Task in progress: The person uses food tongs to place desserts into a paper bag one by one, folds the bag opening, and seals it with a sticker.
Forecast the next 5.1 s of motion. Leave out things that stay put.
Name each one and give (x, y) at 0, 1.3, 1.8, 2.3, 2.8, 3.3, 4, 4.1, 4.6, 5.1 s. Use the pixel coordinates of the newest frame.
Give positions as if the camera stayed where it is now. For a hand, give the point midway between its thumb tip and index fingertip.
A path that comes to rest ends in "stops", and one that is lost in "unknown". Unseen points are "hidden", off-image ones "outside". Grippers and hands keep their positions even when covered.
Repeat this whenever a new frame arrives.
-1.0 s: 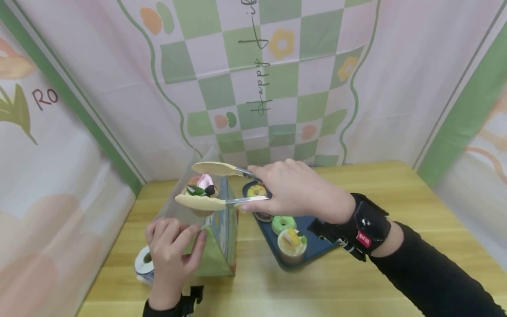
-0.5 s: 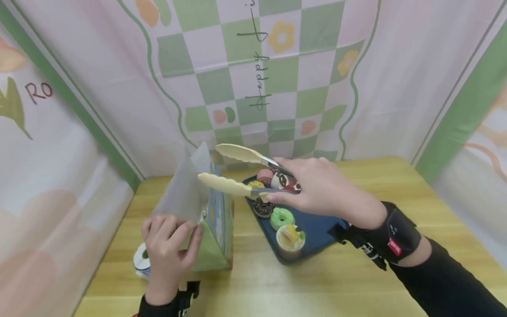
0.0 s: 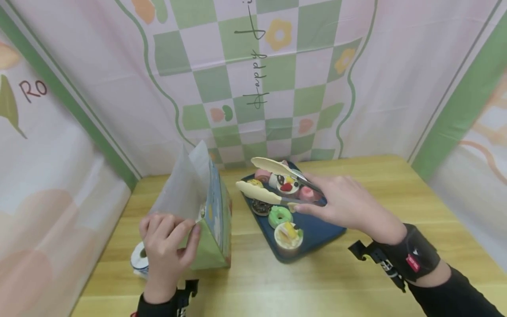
metal tongs with cream tips: (280, 200) (306, 235) (310, 249) (311, 256) (314, 255) (317, 252) (318, 231) (317, 226) (313, 207) (306, 193)
cream cupcake with yellow fruit: (288, 238) (288, 238) (288, 238) (288, 238) (288, 237) (291, 233) (287, 211) (285, 206) (277, 187) (266, 173)
right hand: (306, 194) (332, 227) (336, 238) (338, 245) (339, 247) (341, 243) (342, 223) (341, 219) (337, 200) (330, 185)

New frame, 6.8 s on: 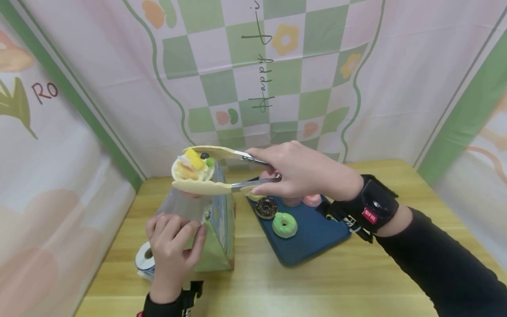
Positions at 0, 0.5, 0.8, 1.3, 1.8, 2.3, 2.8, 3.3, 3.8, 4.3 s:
metal tongs with cream tips: (231, 187) (225, 194) (227, 195) (258, 177) (283, 177) (305, 196) (311, 225) (307, 240) (304, 245) (306, 248)
cream cupcake with yellow fruit: (193, 171) (189, 179) (204, 216) stops
right hand: (258, 174) (253, 179) (255, 179) (283, 175) (305, 184) (326, 196) (333, 219) (330, 231) (327, 235) (328, 241)

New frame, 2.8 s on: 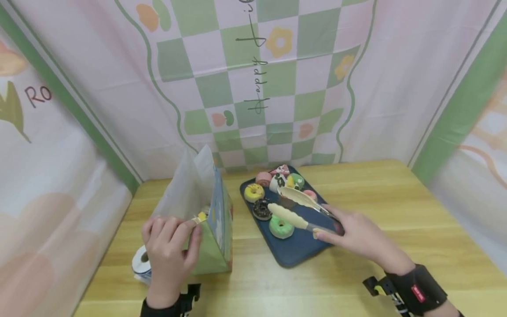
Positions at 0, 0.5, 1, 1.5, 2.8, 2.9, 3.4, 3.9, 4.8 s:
metal tongs with cream tips: (307, 225) (304, 241) (301, 246) (303, 248) (303, 240) (304, 239) (304, 230) (301, 210) (286, 187)
green frosted donut: (281, 227) (281, 227) (281, 227) (281, 227) (279, 218) (279, 216) (276, 206) (270, 184) (249, 162)
right hand: (329, 219) (326, 231) (324, 235) (325, 241) (326, 236) (327, 234) (327, 224) (323, 204) (312, 176)

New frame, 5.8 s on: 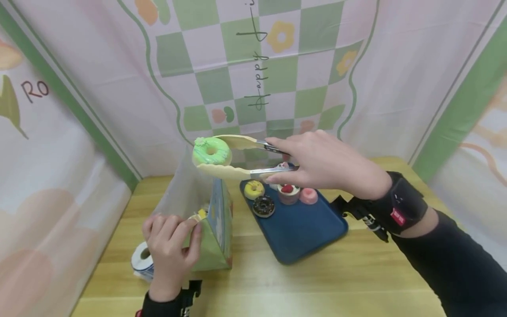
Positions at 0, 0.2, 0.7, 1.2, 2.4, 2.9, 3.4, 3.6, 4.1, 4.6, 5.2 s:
metal tongs with cream tips: (250, 173) (242, 175) (225, 186) (231, 191) (271, 210) (274, 221) (275, 224) (274, 225) (275, 226) (276, 224) (279, 221)
green frosted donut: (212, 153) (203, 155) (187, 169) (193, 216) stops
right hand: (277, 161) (267, 163) (251, 173) (256, 173) (294, 199) (295, 211) (300, 215) (300, 217) stops

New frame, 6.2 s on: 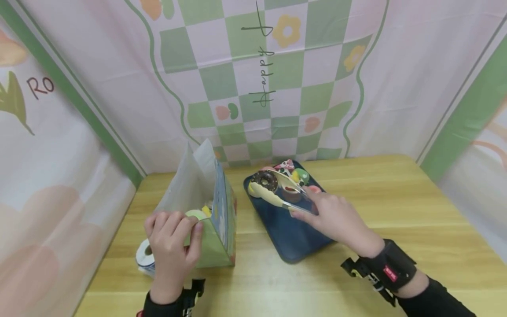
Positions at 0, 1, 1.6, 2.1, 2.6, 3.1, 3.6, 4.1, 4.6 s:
metal tongs with cream tips: (284, 203) (272, 180) (251, 180) (238, 183) (224, 189) (225, 196) (257, 181) (280, 180) (292, 188)
chocolate sprinkle donut: (265, 182) (246, 154) (223, 154) (208, 157) (192, 164) (203, 191) hidden hidden hidden
right hand: (306, 204) (299, 172) (282, 172) (268, 174) (255, 179) (257, 179) (287, 171) (306, 173) (316, 180)

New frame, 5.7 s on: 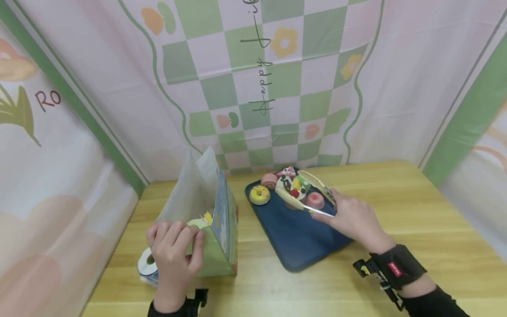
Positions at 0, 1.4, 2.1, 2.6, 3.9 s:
metal tongs with cream tips: (304, 206) (306, 212) (305, 210) (304, 203) (284, 179)
cream cupcake with strawberry and cookie: (295, 190) (292, 191) (291, 189) (289, 182) (258, 157)
right hand: (331, 201) (331, 209) (332, 210) (330, 202) (313, 174)

